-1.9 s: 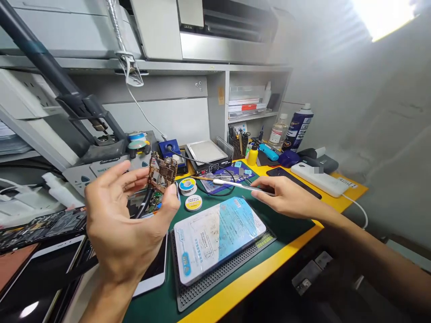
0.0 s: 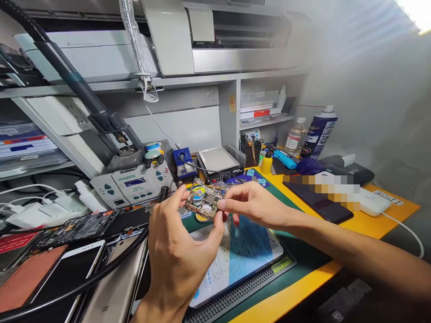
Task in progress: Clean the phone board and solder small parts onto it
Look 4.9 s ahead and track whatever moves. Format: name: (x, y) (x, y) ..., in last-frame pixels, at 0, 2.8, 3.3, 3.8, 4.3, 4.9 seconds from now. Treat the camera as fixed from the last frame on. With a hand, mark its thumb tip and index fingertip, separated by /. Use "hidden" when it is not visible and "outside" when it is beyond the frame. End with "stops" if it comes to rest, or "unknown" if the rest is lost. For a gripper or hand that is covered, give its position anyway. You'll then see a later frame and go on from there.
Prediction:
phone circuit board: (205, 201) (224, 194) (224, 193) (226, 188) (222, 192) (220, 200)
right hand: (214, 209)/(223, 217) (222, 198)/(238, 199) (224, 198)/(240, 199) (223, 195)/(240, 196) (223, 196)/(237, 198) (225, 205)/(237, 207)

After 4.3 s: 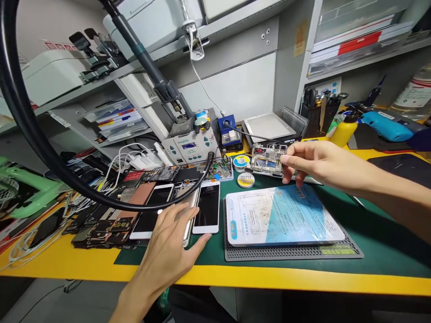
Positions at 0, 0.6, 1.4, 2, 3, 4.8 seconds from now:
phone circuit board: (269, 160) (265, 167) (261, 195) (265, 200) (265, 200) hidden
metal tweezers: (356, 199) (356, 199) hidden hidden hidden (343, 186)
left hand: (203, 232)/(199, 210) (216, 206)/(214, 182) (245, 205)/(246, 173) (250, 210)/(263, 179) (249, 208)/(263, 187) unknown
right hand: (270, 163)/(288, 169) (272, 172)/(286, 178) (268, 175)/(276, 185) (275, 184)/(281, 193) (275, 185)/(279, 192) (319, 171)/(331, 173)

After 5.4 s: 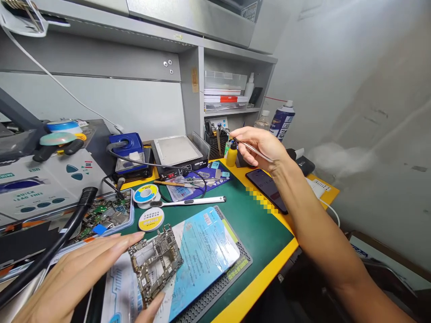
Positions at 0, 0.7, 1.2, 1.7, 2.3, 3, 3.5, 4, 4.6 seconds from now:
phone circuit board: hidden (162, 254) (162, 256) (167, 259) (156, 261) (152, 262) (156, 261) (153, 263) (154, 264)
metal tweezers: (255, 151) (207, 180) (197, 192) (194, 201) (206, 180) (190, 195) (187, 199) (194, 199) (192, 202)
right hand: (236, 140)/(230, 135) (170, 191)/(190, 197) (173, 212)/(176, 205) (170, 226)/(176, 212) (177, 188)/(182, 189) (168, 201)/(185, 215) (169, 200)/(180, 214) (170, 215)/(180, 219) (164, 225)/(173, 223)

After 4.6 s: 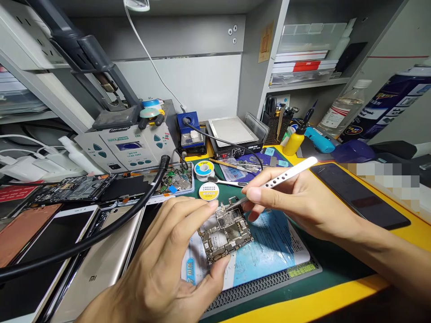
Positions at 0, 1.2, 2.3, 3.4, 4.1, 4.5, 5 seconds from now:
phone circuit board: (225, 231) (224, 230) (222, 228) (219, 230) (217, 231) stops
metal tweezers: (274, 183) (273, 185) (264, 181) (278, 185) (292, 189) stops
left hand: (216, 244)/(216, 208) (214, 243)/(214, 206) (212, 238)/(213, 199) (211, 242)/(213, 204) (208, 243)/(208, 203) (209, 243)/(211, 205) (207, 246)/(210, 208)
right hand: (244, 199)/(248, 200) (239, 209)/(245, 204) (246, 198)/(244, 192) (239, 215)/(249, 202) (246, 202)/(252, 211) (245, 205)/(251, 211) (242, 207)/(249, 213)

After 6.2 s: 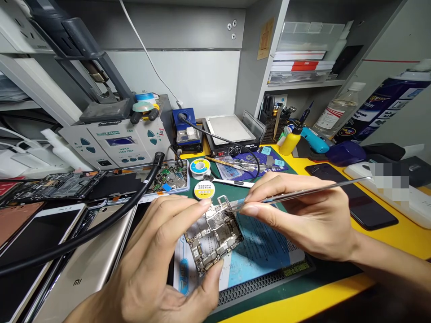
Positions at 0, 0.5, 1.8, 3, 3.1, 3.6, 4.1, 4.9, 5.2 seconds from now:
metal tweezers: (295, 195) (296, 197) (297, 201) (300, 203) (300, 203) (304, 205) (304, 205) (308, 210) (310, 212)
right hand: (241, 207)/(248, 214) (241, 211)/(248, 215) (245, 213)/(247, 214) (246, 216)/(247, 219) (247, 215)/(247, 219) (246, 217)/(247, 222) stops

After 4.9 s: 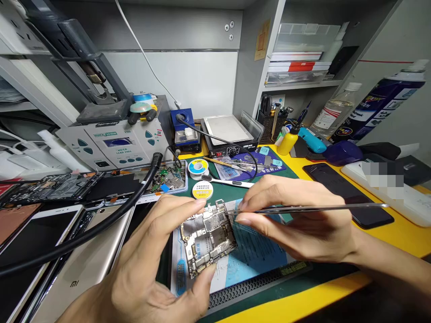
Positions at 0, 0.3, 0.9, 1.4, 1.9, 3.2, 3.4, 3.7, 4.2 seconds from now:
phone circuit board: (208, 238) (209, 238) (210, 239) (210, 241) (210, 241) (210, 243) (211, 242) (208, 236) (214, 231)
metal tweezers: (303, 209) (305, 211) (306, 211) (315, 219) (317, 217) (315, 229) (316, 234) (297, 197) (292, 172)
left hand: (196, 251)/(203, 205) (197, 250)/(204, 204) (197, 252)/(205, 208) (195, 255)/(204, 207) (198, 254)/(204, 208) (200, 259)/(204, 211) (200, 257)/(204, 209) (200, 250)/(201, 206) (205, 244)/(209, 207)
right hand: (243, 220)/(244, 222) (243, 219)/(244, 221) (242, 224)/(245, 225) (240, 231)/(244, 230) (242, 225)/(244, 228) (239, 234)/(241, 236) (239, 235)/(240, 237) (245, 208)/(250, 214) (246, 176)/(275, 192)

